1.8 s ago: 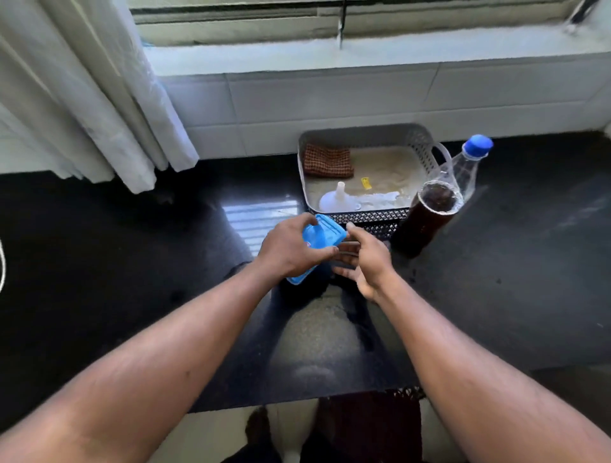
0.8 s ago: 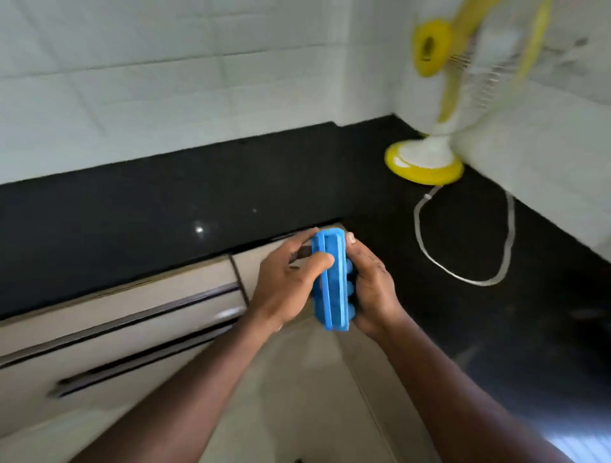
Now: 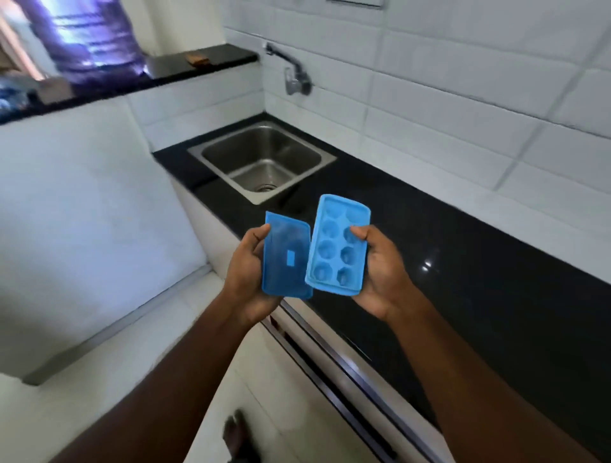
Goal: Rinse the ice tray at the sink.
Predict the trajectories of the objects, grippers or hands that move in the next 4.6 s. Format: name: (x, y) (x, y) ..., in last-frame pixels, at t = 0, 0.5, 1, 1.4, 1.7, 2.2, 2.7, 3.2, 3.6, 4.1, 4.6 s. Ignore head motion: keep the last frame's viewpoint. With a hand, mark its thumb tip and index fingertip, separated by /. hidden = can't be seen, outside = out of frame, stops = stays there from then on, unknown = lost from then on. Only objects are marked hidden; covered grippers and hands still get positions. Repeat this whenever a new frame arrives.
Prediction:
light blue ice cube tray: (339, 245) (225, 157) (239, 126) (262, 111) (260, 110) (263, 116) (268, 124) (252, 126) (267, 125) (269, 123) (260, 128)
translucent blue tray lid: (287, 256) (205, 161) (228, 144) (252, 124) (250, 120) (257, 123) (263, 132) (246, 133) (260, 133) (263, 129) (255, 135)
chrome tap lever: (289, 82) (289, 82) (289, 82) (287, 83) (284, 83) (277, 78) stops
left hand: (272, 230)/(300, 238) (204, 130)/(225, 147) (227, 100)/(241, 118) (287, 74)/(285, 89) (289, 81)/(292, 95) (268, 106)/(268, 122) (266, 119)/(273, 128) (250, 124)/(257, 132) (263, 121)/(269, 130) (265, 119)/(271, 123) (257, 124)/(263, 131)
right hand: (348, 230)/(328, 228) (241, 140)/(229, 144) (246, 118)/(243, 123) (265, 111)/(264, 111) (264, 109)/(262, 110) (269, 114)/(264, 115) (272, 121)/(271, 121) (256, 122)/(252, 119) (271, 122)/(269, 122) (276, 118)/(274, 119) (266, 125)/(260, 123)

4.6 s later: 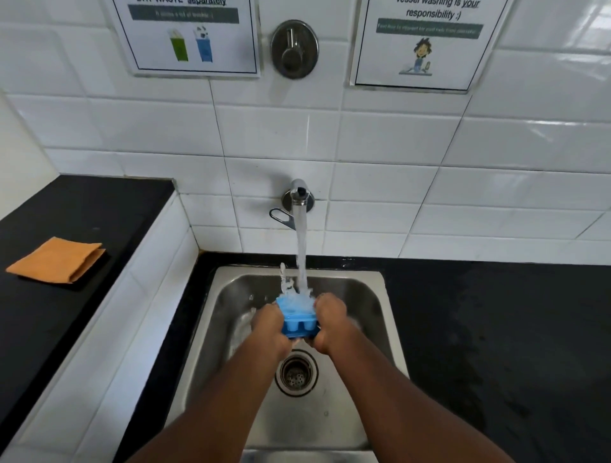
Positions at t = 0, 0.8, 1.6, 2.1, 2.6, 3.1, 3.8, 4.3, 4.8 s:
light blue ice cube tray: (298, 312) (298, 320) (329, 309) (295, 310) (302, 304) (296, 310) (303, 316) (308, 324) (298, 319)
translucent blue tray lid: (300, 331) (298, 343) (308, 314) (271, 335) (289, 333) (282, 327) (273, 318) (283, 325) (279, 298)
left hand: (283, 307)/(290, 307) (284, 318)/(293, 317) (313, 280)/(324, 301) (288, 317)/(283, 322) (288, 297)/(310, 309) (280, 298)/(308, 303) (268, 285)/(301, 309) (284, 292)/(311, 316) (291, 284)/(304, 302)
right hand: (314, 305)/(302, 308) (313, 314)/(304, 311) (330, 299)/(330, 296) (289, 339)/(304, 302) (290, 326)/(312, 288) (276, 316)/(299, 299) (316, 314)/(295, 312) (319, 315)/(302, 314) (306, 308)/(286, 306)

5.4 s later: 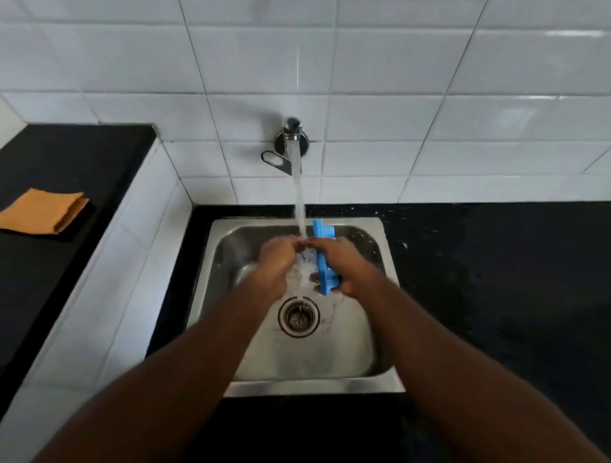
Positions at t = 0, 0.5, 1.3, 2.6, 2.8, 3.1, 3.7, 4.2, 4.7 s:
light blue ice cube tray: (327, 258) (336, 327) (330, 236) (330, 291) (331, 301) (355, 188) (355, 236) (333, 285) (336, 301)
translucent blue tray lid: (320, 258) (320, 251) (320, 238) (287, 284) (296, 283) (280, 187) (269, 210) (274, 279) (257, 290)
chrome tap lever: (276, 161) (274, 157) (292, 162) stops
left hand: (300, 242)/(305, 246) (274, 145)/(285, 161) (313, 206)/(324, 217) (321, 267)/(314, 274) (321, 261)/(320, 278) (292, 148)/(331, 160) (285, 209)/(301, 192) (306, 266)/(306, 259) (297, 290)/(289, 280)
right hand: (298, 243)/(309, 248) (316, 342)/(334, 313) (315, 207)/(311, 223) (310, 290)/(311, 293) (304, 300)/(313, 292) (342, 156)/(324, 167) (334, 219)/(327, 219) (302, 273)/(310, 269) (304, 292)/(319, 285)

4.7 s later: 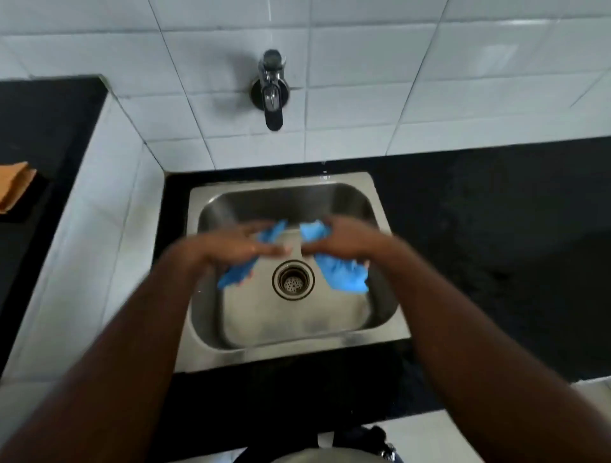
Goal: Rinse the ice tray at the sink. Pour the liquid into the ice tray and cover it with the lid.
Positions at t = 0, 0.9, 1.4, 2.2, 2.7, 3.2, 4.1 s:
light blue ice cube tray: (335, 259) (356, 282) outside hidden hidden hidden hidden
translucent blue tray lid: (251, 256) (264, 257) outside hidden hidden outside outside
left hand: (294, 252)/(283, 242) (299, 255)/(265, 236) outside unknown
right hand: (301, 254)/(315, 244) (337, 284)/(363, 259) outside unknown

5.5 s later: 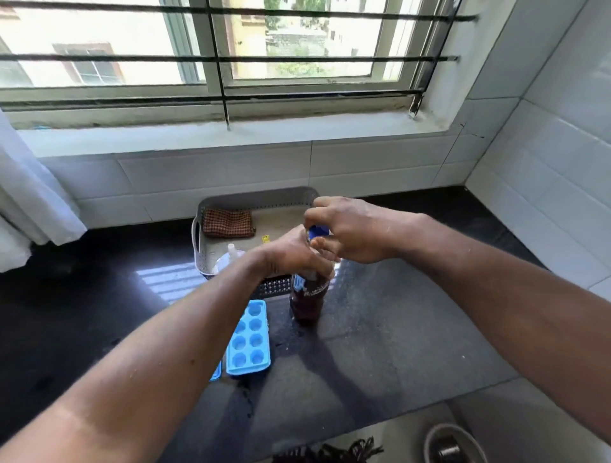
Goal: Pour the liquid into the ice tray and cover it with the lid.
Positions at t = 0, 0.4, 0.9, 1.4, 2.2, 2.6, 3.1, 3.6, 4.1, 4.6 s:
clear plastic bottle of dark drink: (310, 282) (310, 284) (310, 284) (313, 279) (320, 280) (309, 276) (306, 309) (300, 315) (301, 318) (304, 319)
blue bottle cap: (318, 232) (317, 231) (314, 230) (342, 297) (336, 317) (333, 327) stops
small white plastic funnel: (230, 258) (230, 258) (230, 258) (230, 258) (248, 247) (236, 275) (238, 291) (232, 281) (238, 288) (240, 291)
left hand: (324, 275)/(317, 260) (329, 271)/(329, 261) (328, 273)/(330, 260) (310, 238)/(311, 238) (235, 242)/(244, 232) (237, 299)/(232, 262) (238, 311)/(236, 270) (243, 297)/(238, 263) (240, 315)/(241, 264) (234, 319)/(246, 267)
right hand: (313, 240)/(315, 236) (317, 242)/(309, 242) (303, 240)/(307, 231) (342, 302)/(344, 298) (290, 302)/(316, 264) (279, 293)/(303, 263) (276, 332)/(293, 296) (274, 343)/(288, 309) (278, 349)/(295, 314) (286, 349)/(300, 313)

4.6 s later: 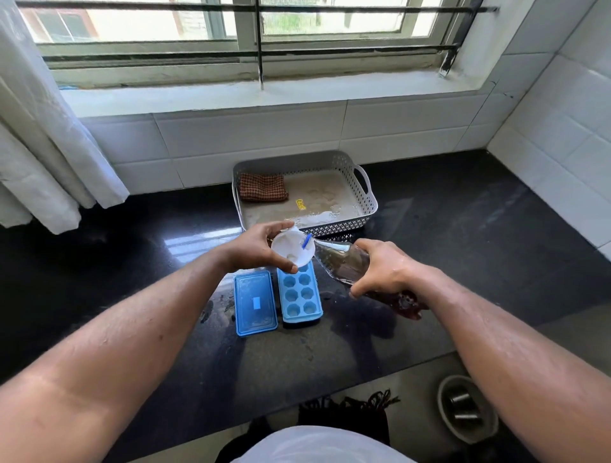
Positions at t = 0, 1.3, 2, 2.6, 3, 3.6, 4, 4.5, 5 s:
small white plastic funnel: (292, 248) (291, 250) (290, 252) (291, 251) (290, 249) (292, 261) stops
left hand: (294, 272)/(293, 227) (286, 273)/(291, 237) (284, 274)/(293, 237) (286, 272)/(292, 235) (284, 272)/(291, 235) (285, 284)/(293, 249) (285, 285)/(295, 251) (289, 284)/(296, 247) (288, 286)/(295, 246)
right hand: (350, 296)/(355, 265) (359, 292)/(361, 259) (360, 294)/(358, 260) (361, 294)/(355, 255) (361, 293)/(355, 255) (358, 299)/(356, 264) stops

